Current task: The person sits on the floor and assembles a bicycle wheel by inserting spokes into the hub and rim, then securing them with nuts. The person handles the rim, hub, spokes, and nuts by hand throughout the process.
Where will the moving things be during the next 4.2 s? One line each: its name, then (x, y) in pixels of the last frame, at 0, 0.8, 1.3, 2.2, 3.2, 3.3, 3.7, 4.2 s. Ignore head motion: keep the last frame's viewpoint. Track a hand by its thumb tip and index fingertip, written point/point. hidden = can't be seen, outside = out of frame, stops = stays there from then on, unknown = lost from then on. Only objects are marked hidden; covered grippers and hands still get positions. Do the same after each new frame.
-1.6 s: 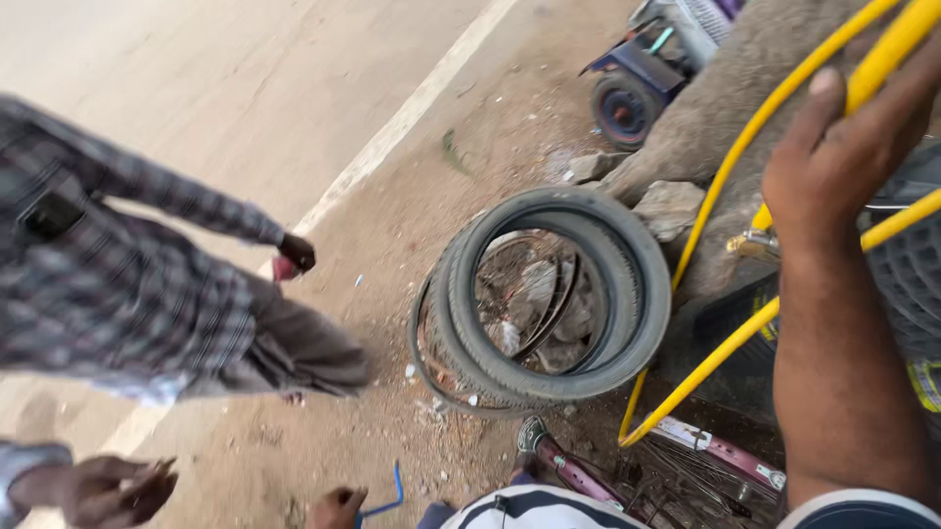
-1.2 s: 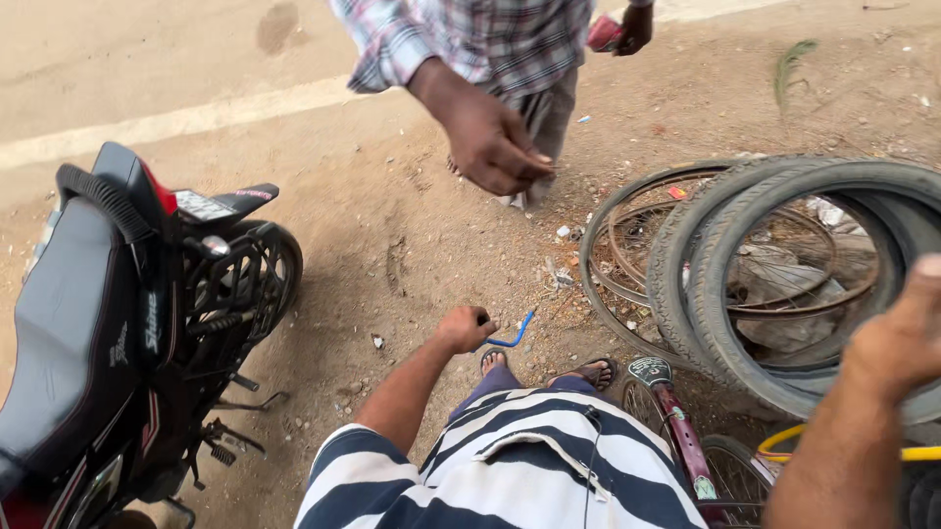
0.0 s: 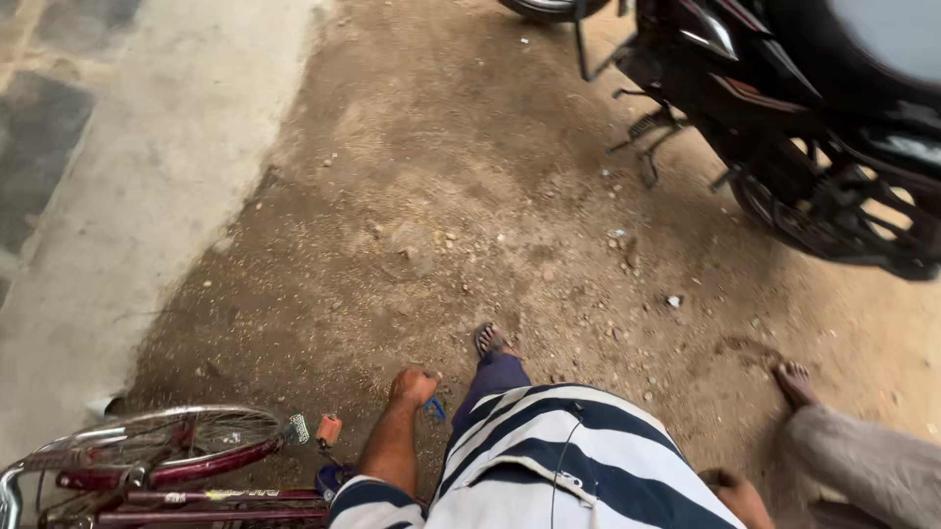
blue pressure gauge with hose: (432, 403) (309, 324) (258, 288) outside outside outside outside outside
left hand: (437, 372)/(421, 371) (305, 317)/(305, 332) (244, 268)/(249, 287) outside outside outside outside outside
right hand: (693, 466)/(701, 473) (214, 186)/(217, 200) (16, 49)/(12, 57) outside outside outside outside outside

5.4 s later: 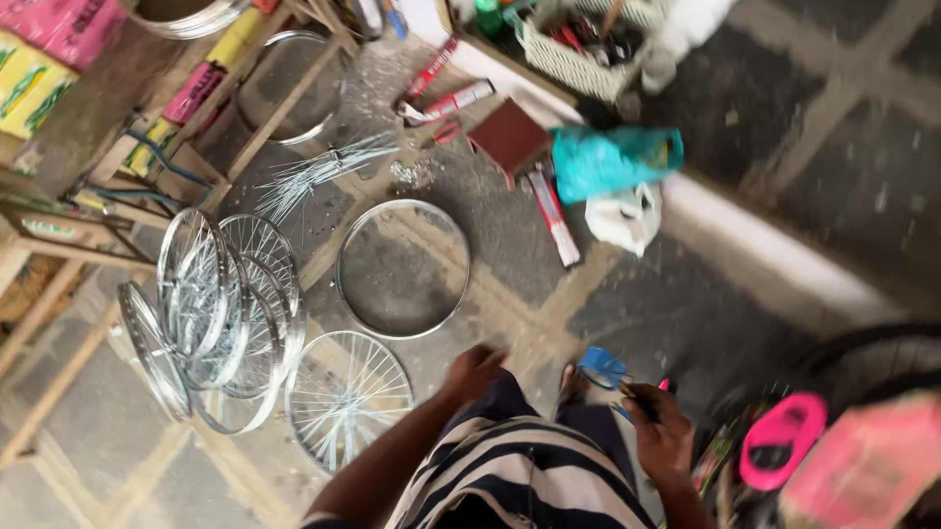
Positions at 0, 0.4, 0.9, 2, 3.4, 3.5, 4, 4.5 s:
blue pressure gauge with hose: (601, 367) (655, 218) outside outside outside outside hidden hidden
small brown wooden stool: (509, 137) (509, 137) (509, 137) (509, 137) (509, 137) (509, 137) (509, 137) (509, 156)
left hand: (504, 352)/(497, 360) (440, 384)/(423, 390) (392, 225)/(389, 235) unknown
right hand: (629, 402)/(633, 388) (677, 245)/(685, 234) (547, 27)/(547, 26) outside outside outside (437, 42)/(441, 45) (437, 136)/(435, 140)

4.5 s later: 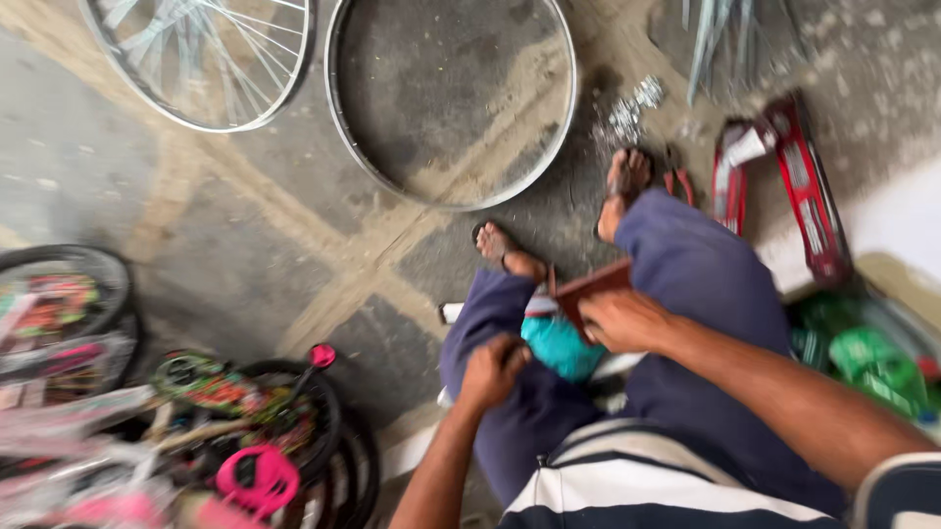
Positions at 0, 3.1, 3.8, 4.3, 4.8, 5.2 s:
wheel hub with loose spokes: (720, 29) hidden (458, 296) (485, 283) (517, 232) (503, 237)
left hand: (526, 353)/(522, 343) (480, 269)/(466, 254) (457, 312)/(432, 290) (495, 293)/(472, 263) (521, 287)/(481, 240) (493, 286)/(443, 245)

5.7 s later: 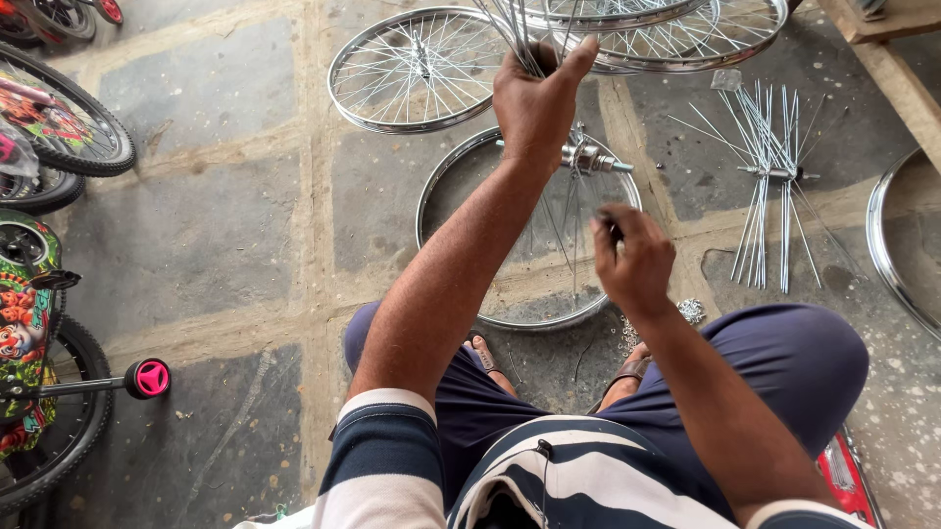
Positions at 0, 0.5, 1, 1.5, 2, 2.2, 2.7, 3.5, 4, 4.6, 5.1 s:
wheel hub with loose spokes: (579, 157) (591, 215) (595, 246) (587, 252) (593, 263) (595, 260) (574, 267) (555, 246) (583, 272) (540, 257) (564, 247)
left hand: (593, 47)/(560, 68) (634, 122)/(601, 129) (587, 124)/(588, 148) (557, 130)/(572, 159) (571, 129)/(584, 165) (563, 131)/(579, 160) (558, 131)/(569, 161) (525, 130)/(532, 157) (585, 179)/(587, 171) (592, 136)/(591, 165) (585, 87)/(583, 112)
right hand: (594, 221)/(598, 213) (625, 165)/(620, 165) (600, 174)/(608, 167) (592, 201)/(606, 188) (597, 204)/(599, 198) (599, 188)/(629, 156) (572, 216)/(578, 172) (583, 305)/(566, 293) (577, 199)/(592, 194) (575, 267)/(587, 208) (542, 299)/(537, 256)

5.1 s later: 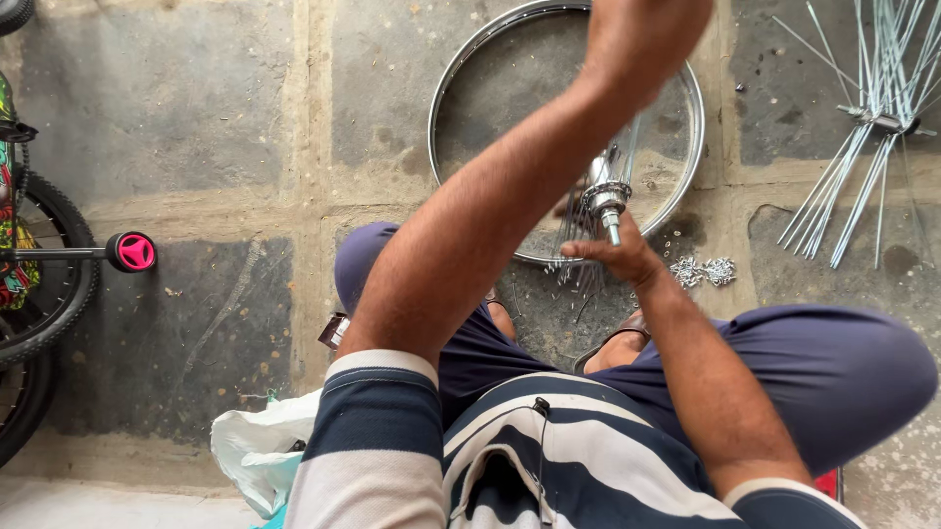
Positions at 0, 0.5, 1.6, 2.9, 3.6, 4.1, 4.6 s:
wheel hub with loose spokes: (606, 194) (549, 165) (570, 142) (568, 149) (568, 155) (580, 127) (573, 119)
right hand: (564, 250)/(568, 192) (563, 274)/(565, 269) (522, 270)/(526, 258) (591, 177)/(595, 170) (561, 198)/(561, 200) (543, 189)/(546, 188) (542, 209)/(548, 205)

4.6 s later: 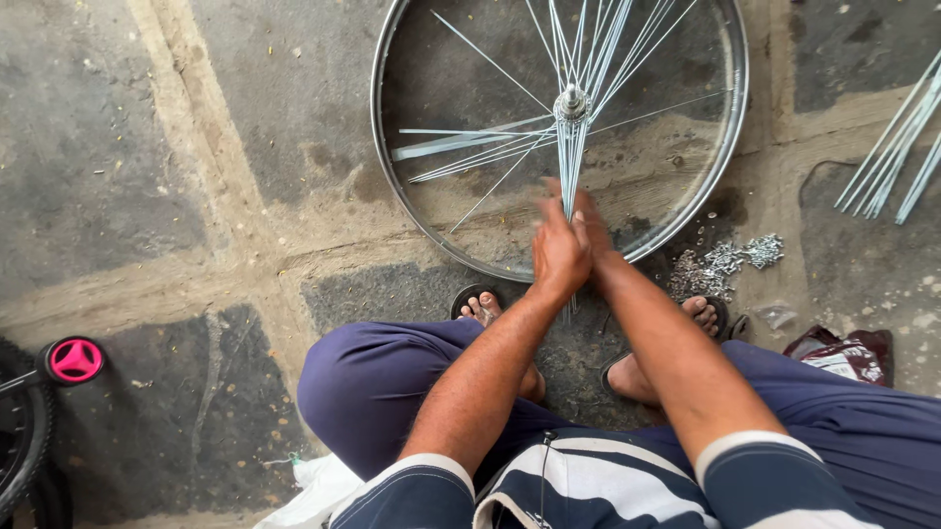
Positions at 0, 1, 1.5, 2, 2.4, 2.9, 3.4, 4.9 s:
wheel hub with loose spokes: (572, 104) (570, 119) (577, 120) stops
right hand: (542, 212)/(548, 202) (593, 154)/(602, 139) (643, 119)/(626, 110) (646, 98)/(633, 102) (624, 117)/(620, 125) (603, 156)/(607, 148) (589, 155)/(597, 144) (598, 167)/(605, 154)

